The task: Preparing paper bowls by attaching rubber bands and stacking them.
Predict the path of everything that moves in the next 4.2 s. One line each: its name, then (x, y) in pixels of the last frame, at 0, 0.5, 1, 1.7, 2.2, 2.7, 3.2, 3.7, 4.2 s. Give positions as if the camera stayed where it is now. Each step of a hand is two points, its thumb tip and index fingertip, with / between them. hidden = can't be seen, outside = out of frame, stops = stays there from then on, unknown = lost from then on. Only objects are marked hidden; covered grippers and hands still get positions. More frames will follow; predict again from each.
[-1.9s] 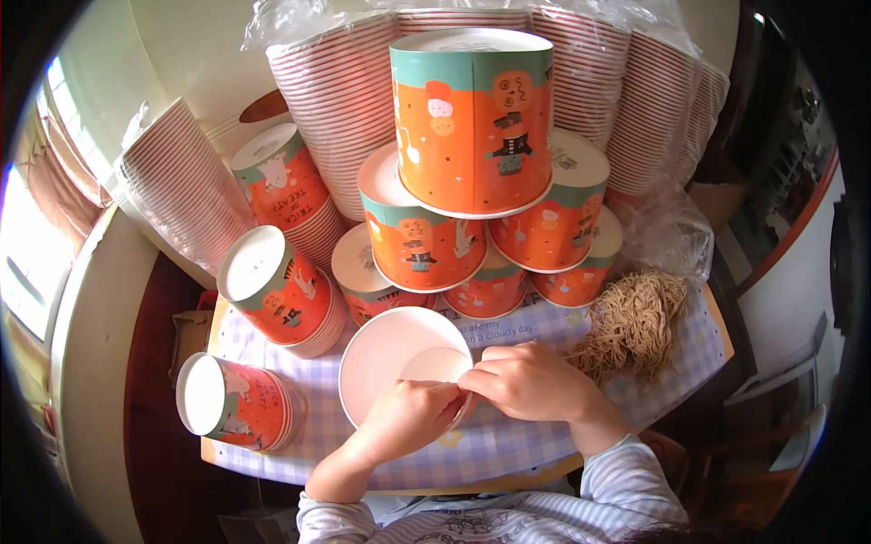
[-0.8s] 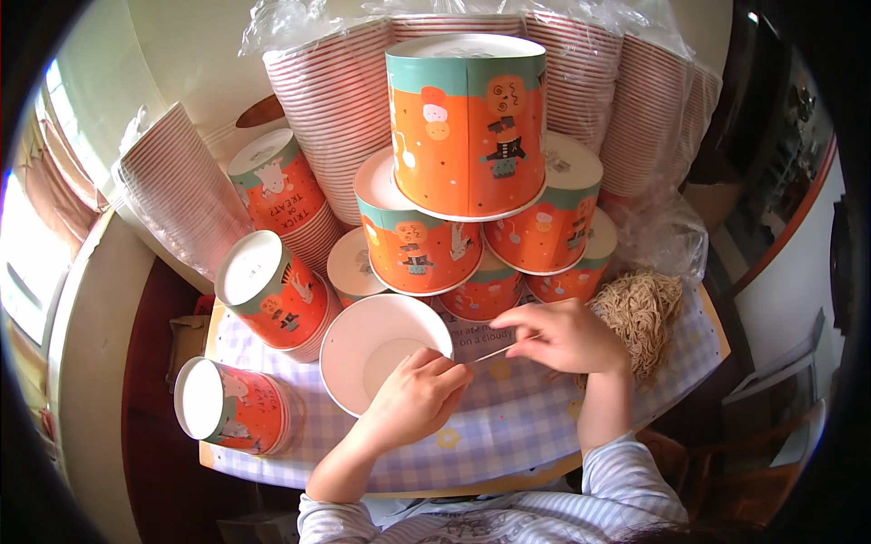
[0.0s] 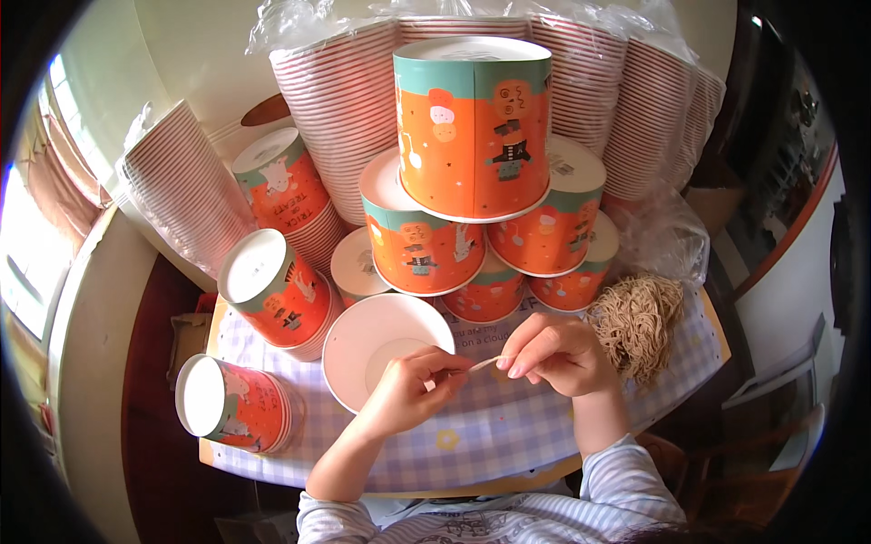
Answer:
piece of tan string: (485, 363) (455, 358) (451, 356) (441, 370) (444, 360) stops
left hand: (461, 381)/(467, 367) (449, 370)/(449, 365) (447, 367)/(441, 365) (439, 366)/(429, 361) (442, 368)/(427, 365) (443, 363)/(427, 359) (439, 364)/(427, 348) (448, 376)/(434, 379) (439, 369)/(439, 361)
right hand: (520, 360)/(518, 376) (468, 381)/(468, 362) (464, 369)/(470, 363) (452, 414)/(455, 407) (455, 370)/(454, 357) (446, 370)/(451, 356) (448, 371)/(451, 358) (452, 360)/(457, 348) (452, 363)/(456, 346)

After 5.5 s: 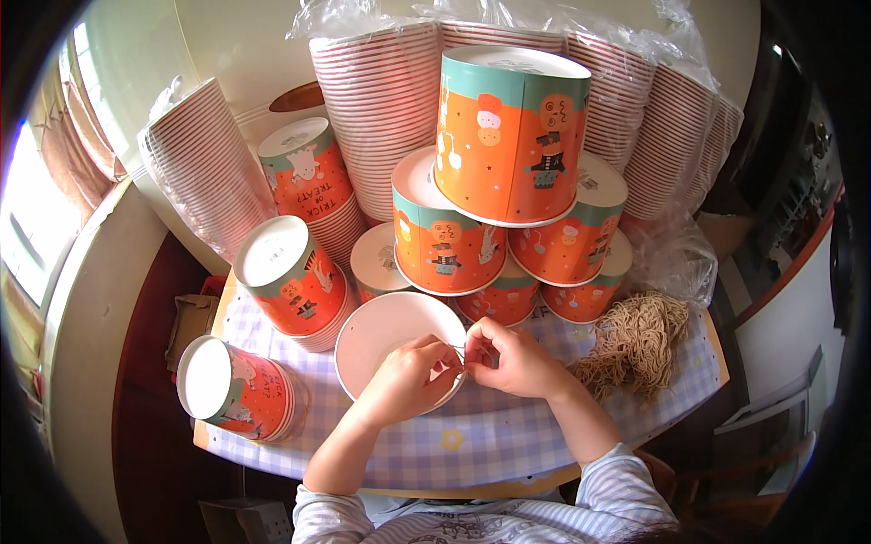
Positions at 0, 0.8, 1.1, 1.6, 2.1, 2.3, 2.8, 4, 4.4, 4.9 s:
left hand: (454, 373)/(455, 364) (453, 370)/(457, 368) (457, 372)/(461, 373) (457, 372)/(463, 372) (467, 383)/(466, 369) (453, 372)/(451, 366) (444, 361)/(447, 353) (450, 354)/(446, 352) (446, 353)/(442, 348) (449, 358)/(449, 356)
right hand: (466, 366)/(474, 350) (489, 366)/(490, 349) (475, 385)/(469, 367) (471, 382)/(472, 370) (475, 366)/(480, 357) (474, 361)/(478, 352) (470, 366)/(470, 358) (471, 366)/(471, 358) (470, 370)/(470, 365) (474, 370)/(474, 366)

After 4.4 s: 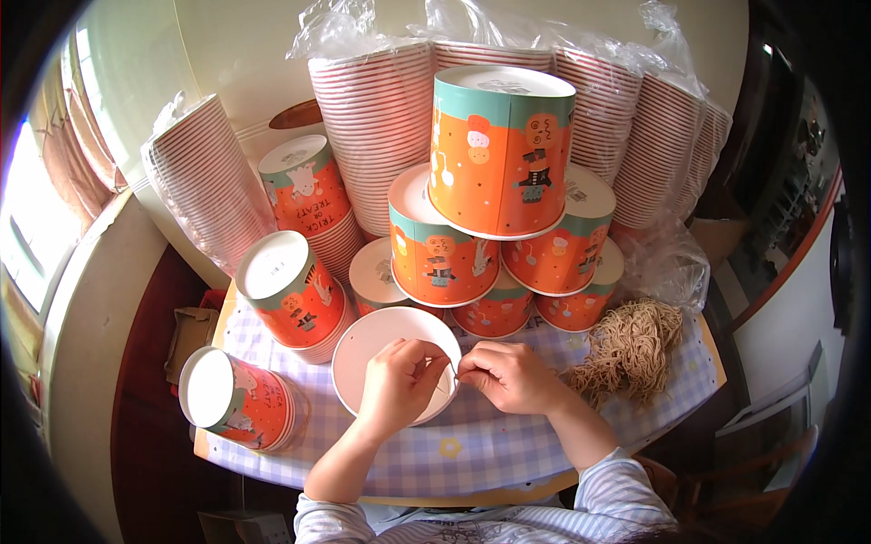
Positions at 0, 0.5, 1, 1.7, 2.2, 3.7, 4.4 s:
orange paper bowl with white inside: (396, 359) (396, 359) (396, 359) (396, 359) (396, 359) (425, 361) (426, 357)
piece of tan string: (455, 374) (459, 374) (467, 381) (484, 399) (476, 433) (468, 477) (464, 477)
left hand: (442, 362)/(438, 357) (445, 366)/(445, 364) (447, 376)/(447, 370) (468, 454)/(470, 448) (483, 451)/(485, 447) (455, 417)/(453, 417) (450, 414)/(451, 417)
right hand: (465, 377)/(465, 373) (469, 378)/(469, 373) (485, 386)/(484, 379) (506, 407)/(511, 401) (490, 456)/(498, 455) (488, 520)/(493, 517) (480, 521)/(483, 518)

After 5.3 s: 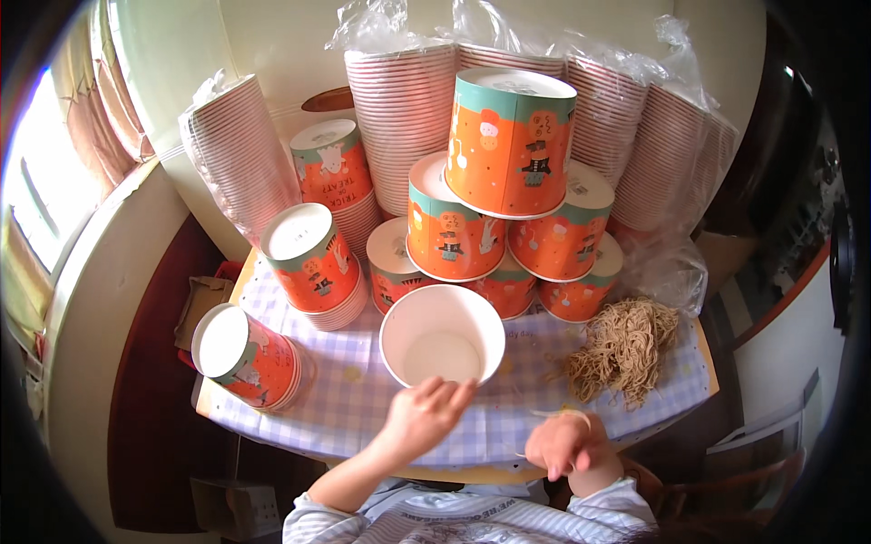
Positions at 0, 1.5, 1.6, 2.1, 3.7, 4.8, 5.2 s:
orange paper bowl with white inside: (442, 339) (466, 347) (465, 347) (467, 352) (460, 351) (462, 346) (466, 341)
piece of tan string: (524, 432) (423, 328) (423, 328) (437, 333) (430, 335) (432, 332) (437, 343)
left hand: (460, 401)/(471, 384) (402, 340)/(404, 338) (406, 338)/(409, 337) (414, 339)/(408, 338) (427, 343)/(418, 336) (406, 331)/(406, 326) (427, 329)/(423, 316)
right hand: (595, 461)/(557, 471) (425, 321)/(427, 327) (430, 315)/(430, 332) (450, 327)/(444, 335) unknown

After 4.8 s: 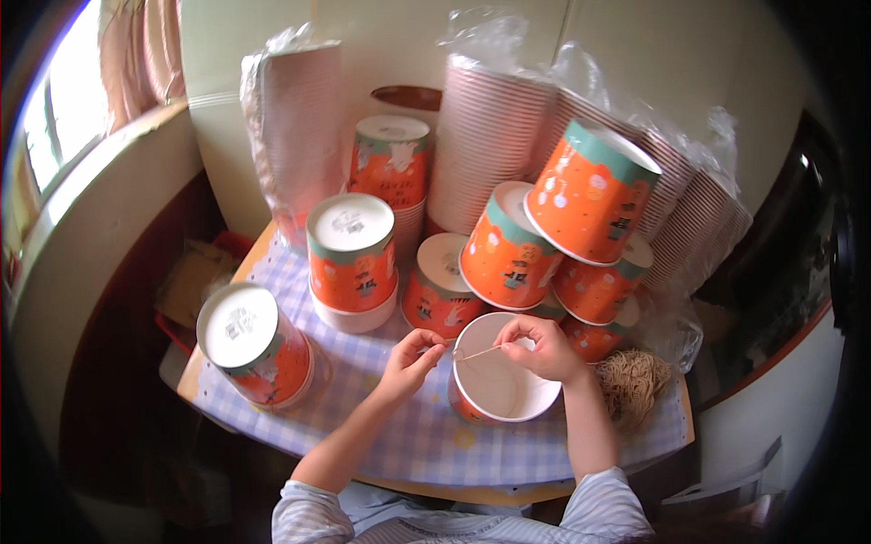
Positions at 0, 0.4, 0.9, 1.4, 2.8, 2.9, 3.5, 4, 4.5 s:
left hand: (444, 349)/(444, 343) (460, 348)/(459, 336) (469, 349)/(465, 347) (475, 357)/(472, 356) (466, 361)/(469, 342) (468, 363)/(469, 347) (466, 364)/(464, 357) stops
right hand: (503, 348)/(502, 346) (505, 364)/(507, 357) (515, 346)/(518, 342) (507, 334)/(512, 329) (476, 362)/(479, 355) stops

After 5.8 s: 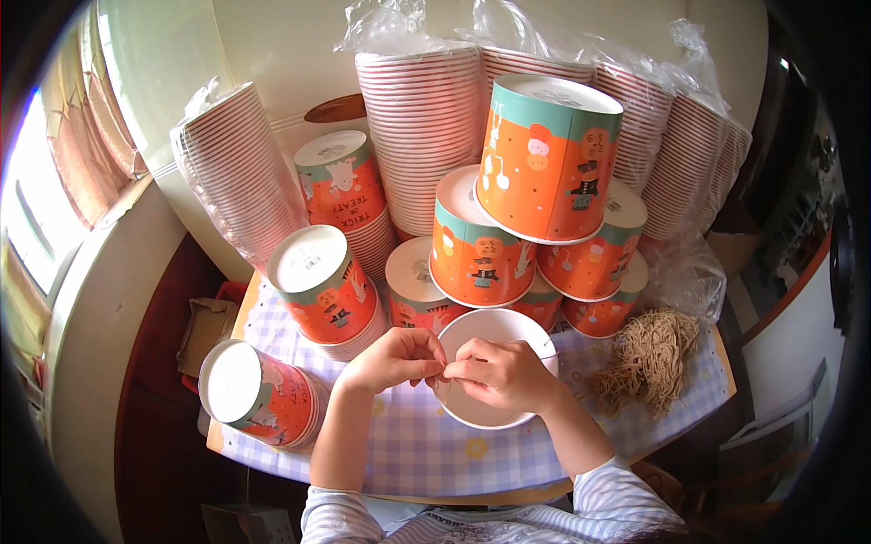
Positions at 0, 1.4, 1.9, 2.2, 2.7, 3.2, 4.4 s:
left hand: (439, 368)/(441, 365) (445, 369)/(444, 365) (445, 369)/(445, 367) (444, 365)/(446, 364) (445, 358)/(445, 362) stops

